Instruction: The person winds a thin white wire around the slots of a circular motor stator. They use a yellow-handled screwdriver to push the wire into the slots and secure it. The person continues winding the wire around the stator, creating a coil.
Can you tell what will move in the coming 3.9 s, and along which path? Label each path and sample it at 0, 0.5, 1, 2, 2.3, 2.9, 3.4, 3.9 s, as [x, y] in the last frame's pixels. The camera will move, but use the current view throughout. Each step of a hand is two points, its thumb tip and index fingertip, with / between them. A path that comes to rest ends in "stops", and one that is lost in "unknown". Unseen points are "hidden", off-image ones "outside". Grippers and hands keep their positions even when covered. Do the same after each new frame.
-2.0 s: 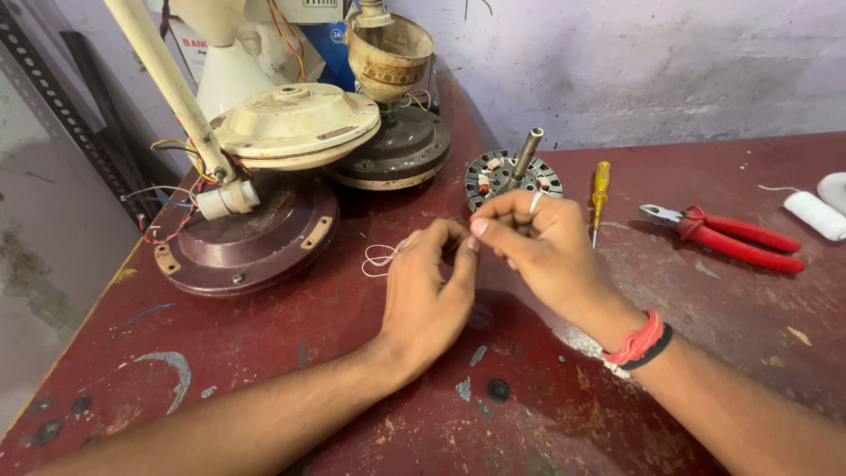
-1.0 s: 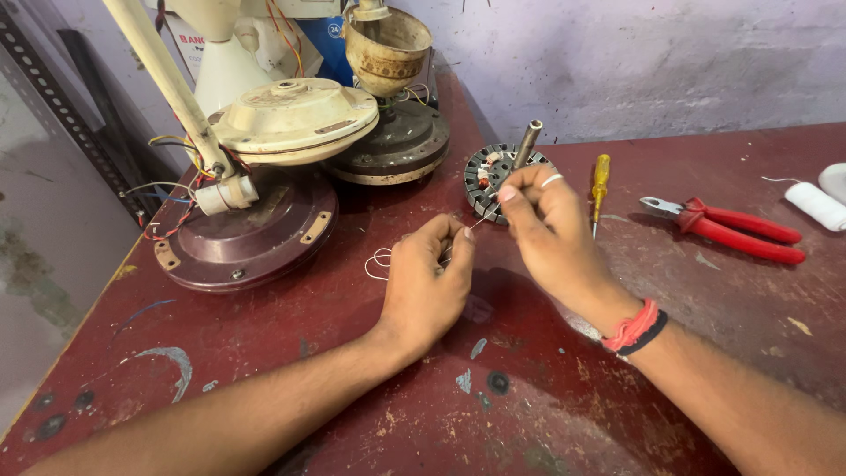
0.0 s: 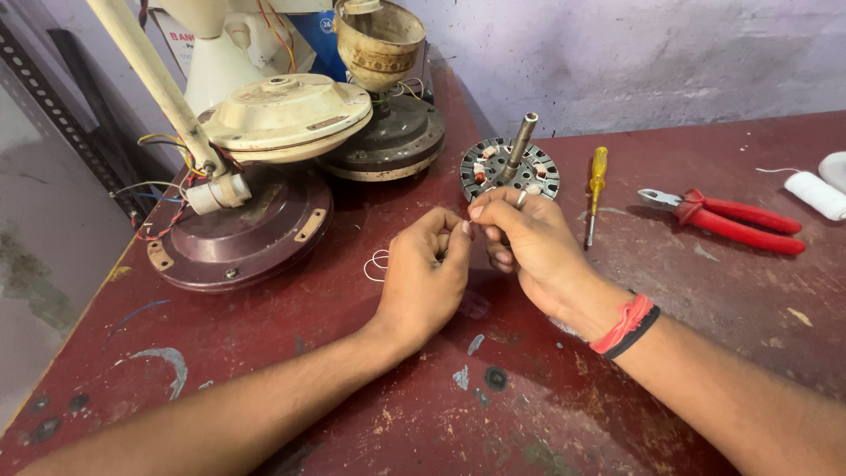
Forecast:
thin white wire: [378, 263] [380, 266] [375, 266] [387, 274] [406, 267] [412, 243] stops
left hand: [467, 224]/[465, 244] [471, 228]/[466, 251] [459, 224]/[458, 245] [470, 221]/[468, 250] [488, 183]/[481, 209] [497, 189]/[483, 212] [491, 189]/[477, 214] [490, 189]/[477, 214]
right hand: [480, 211]/[478, 214] [515, 178]/[516, 179] [480, 214]/[471, 212] [570, 157]/[569, 152] [591, 152]/[591, 152] [563, 158]/[562, 157] [557, 162]/[554, 160] [556, 162]/[551, 161]

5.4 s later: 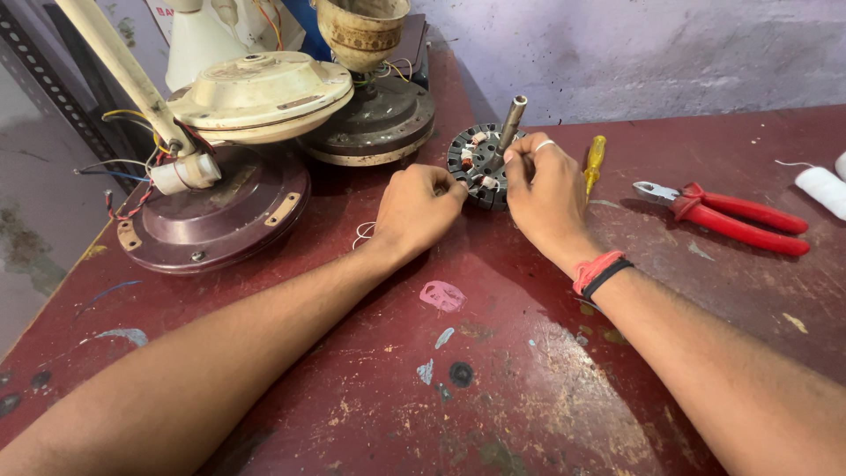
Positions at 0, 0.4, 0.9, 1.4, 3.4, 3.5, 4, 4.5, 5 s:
thin white wire: [364, 233] [365, 239] [462, 183] [466, 163] [399, 377] [384, 367] [380, 379] [398, 318] [394, 315]
left hand: [461, 187]/[456, 196] [464, 183]/[455, 200] [454, 176]/[463, 184] [459, 172]/[465, 179] [466, 230]/[480, 223] [462, 241]/[479, 236] [462, 268]/[463, 262] [450, 191]/[447, 194] [468, 209]/[455, 207]
right hand: [510, 152]/[513, 160] [504, 155]/[508, 159] [500, 146]/[496, 151] [479, 153]/[480, 150] unknown

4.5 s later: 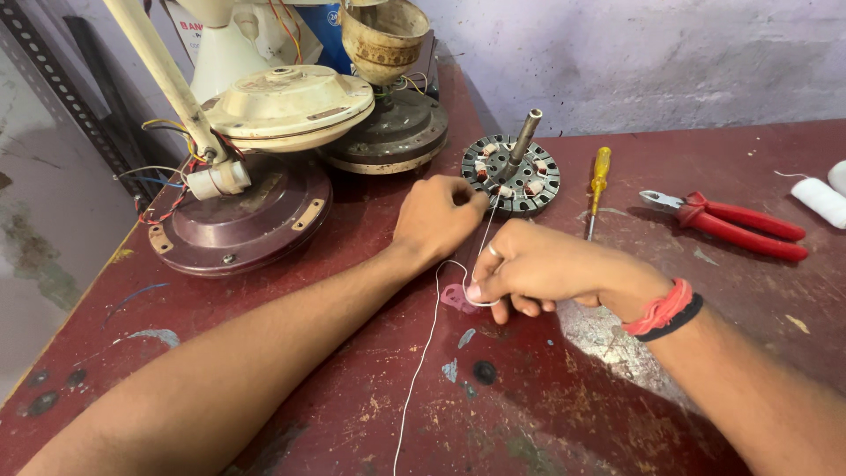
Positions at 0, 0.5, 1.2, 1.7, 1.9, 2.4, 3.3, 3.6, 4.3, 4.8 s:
thin white wire: [435, 315] [432, 312] [429, 317] [431, 322] [432, 322] [431, 320] [438, 319] [429, 332] [426, 331] [454, 332]
left hand: [482, 197]/[475, 200] [497, 214]/[482, 212] [491, 221]/[494, 217] [481, 226]/[490, 224] [480, 225]/[491, 223] [475, 233]/[476, 230] [495, 213]/[491, 213] [487, 181]/[501, 195] [478, 168]/[484, 183] [493, 190]/[499, 204]
right hand: [473, 296]/[486, 309] [465, 336]/[484, 348] [465, 358]/[477, 367] [518, 222]/[516, 228] [531, 192]/[530, 180] [506, 197]/[503, 187] [525, 195]/[513, 184] [526, 195]/[516, 186] [509, 195]/[511, 185] [505, 199]/[514, 188]

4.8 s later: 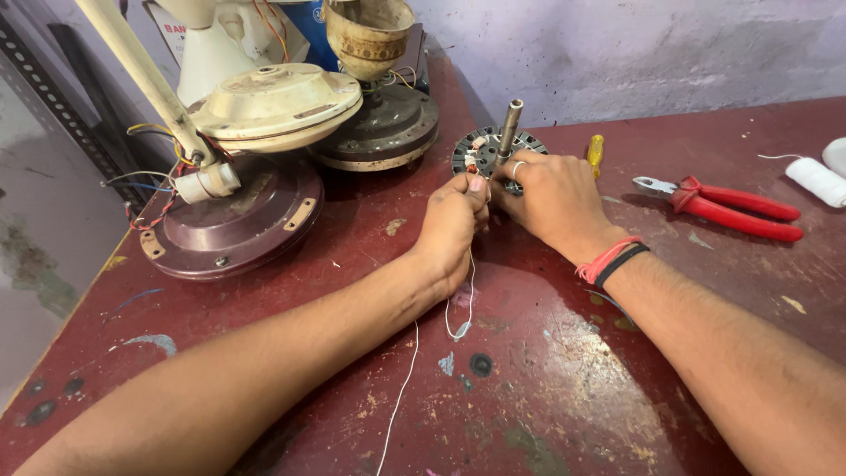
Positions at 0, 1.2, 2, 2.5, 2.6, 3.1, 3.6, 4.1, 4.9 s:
thin white wire: [447, 325] [440, 313] [449, 322] [416, 303] [415, 329] [363, 365] [362, 365] [363, 368] [373, 372]
yellow-handled screwdriver: [594, 159] [594, 159] [594, 159] [594, 159] [594, 159] [594, 159] [586, 175] [603, 103] [540, 130]
left hand: [482, 182]/[488, 195] [468, 172]/[472, 191] [472, 172]/[485, 194] [440, 144]/[454, 166] [458, 149]/[474, 174] [480, 205]/[479, 202] [461, 219]/[468, 209] stops
right hand: [493, 190]/[502, 179] [487, 186]/[493, 177] [507, 194]/[493, 178] [469, 264]/[471, 262] [456, 308]/[452, 302] [470, 352]/[454, 340] [572, 205]/[585, 215] [576, 139]/[577, 137] [483, 175]/[490, 168]

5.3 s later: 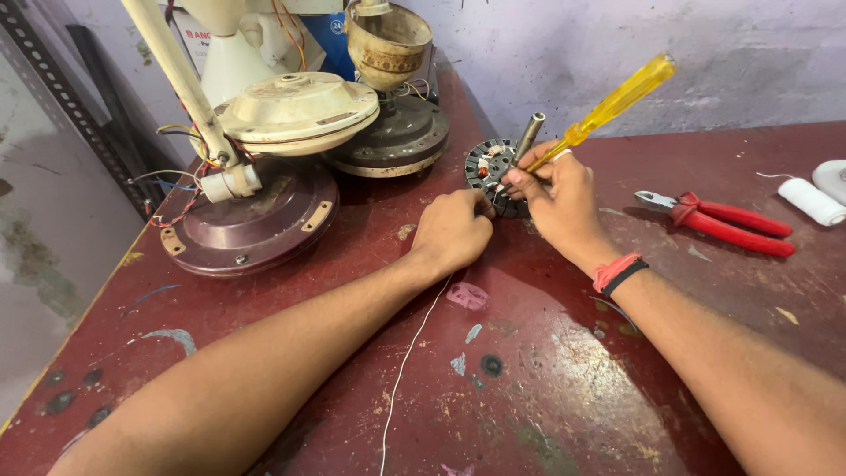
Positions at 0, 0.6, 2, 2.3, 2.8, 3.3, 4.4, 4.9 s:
thin white wire: [400, 369] [400, 369] [434, 348] [429, 350] [428, 355] [436, 351] [438, 329] [443, 318]
yellow-handled screwdriver: [582, 130] [561, 140] [566, 137] [560, 142] [562, 144] [557, 144] [572, 133] [618, 137]
left hand: [479, 220]/[489, 215] [482, 221]/[481, 220] [480, 175]/[483, 192] [480, 177]/[484, 193] [479, 173]/[484, 192] [477, 172]/[484, 191] [477, 171]/[482, 190] [486, 191]/[505, 177]
right hand: [512, 172]/[522, 163] [500, 179]/[512, 170] [505, 175]/[514, 169] [503, 179]/[510, 174] [505, 180]/[515, 174] [506, 178]/[512, 173] [510, 170]/[520, 167] [603, 173]/[626, 151]

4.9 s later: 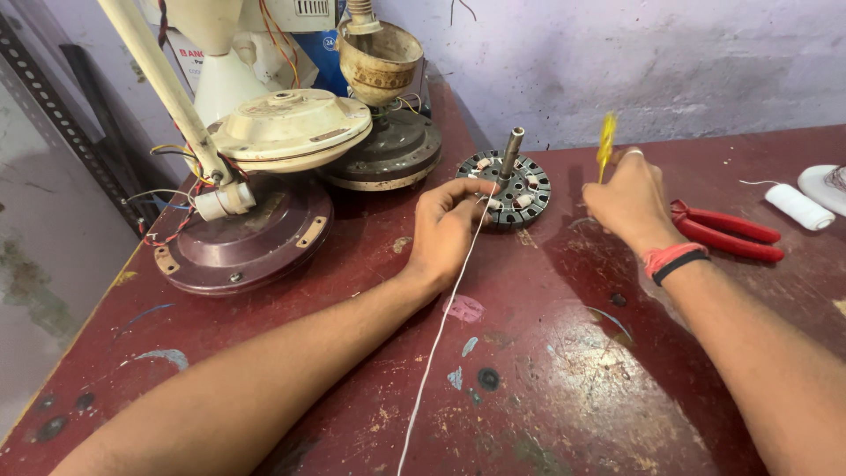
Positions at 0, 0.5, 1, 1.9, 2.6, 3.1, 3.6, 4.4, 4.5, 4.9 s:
thin white wire: [438, 333] [404, 327] [420, 324] [648, 298] [570, 388] [547, 361] stops
yellow-handled screwdriver: [604, 152] [602, 162] [595, 187] stops
left hand: [477, 206]/[495, 192] [488, 199]/[506, 195] [485, 203]/[491, 191] [599, 373]/[587, 357] [557, 281]/[543, 254] [491, 209]/[502, 221] [491, 212]/[496, 223] [483, 208]/[483, 223] [474, 203]/[475, 220] [457, 191]/[459, 207]
right hand: [592, 186]/[614, 164] [545, 196]/[539, 163] [460, 260]/[445, 260] [775, 103]/[778, 114] [659, 111]/[642, 145] [519, 206]/[511, 187] [518, 200]/[532, 177] [536, 180]/[535, 176] [547, 173]/[545, 168] [506, 228]/[489, 211]

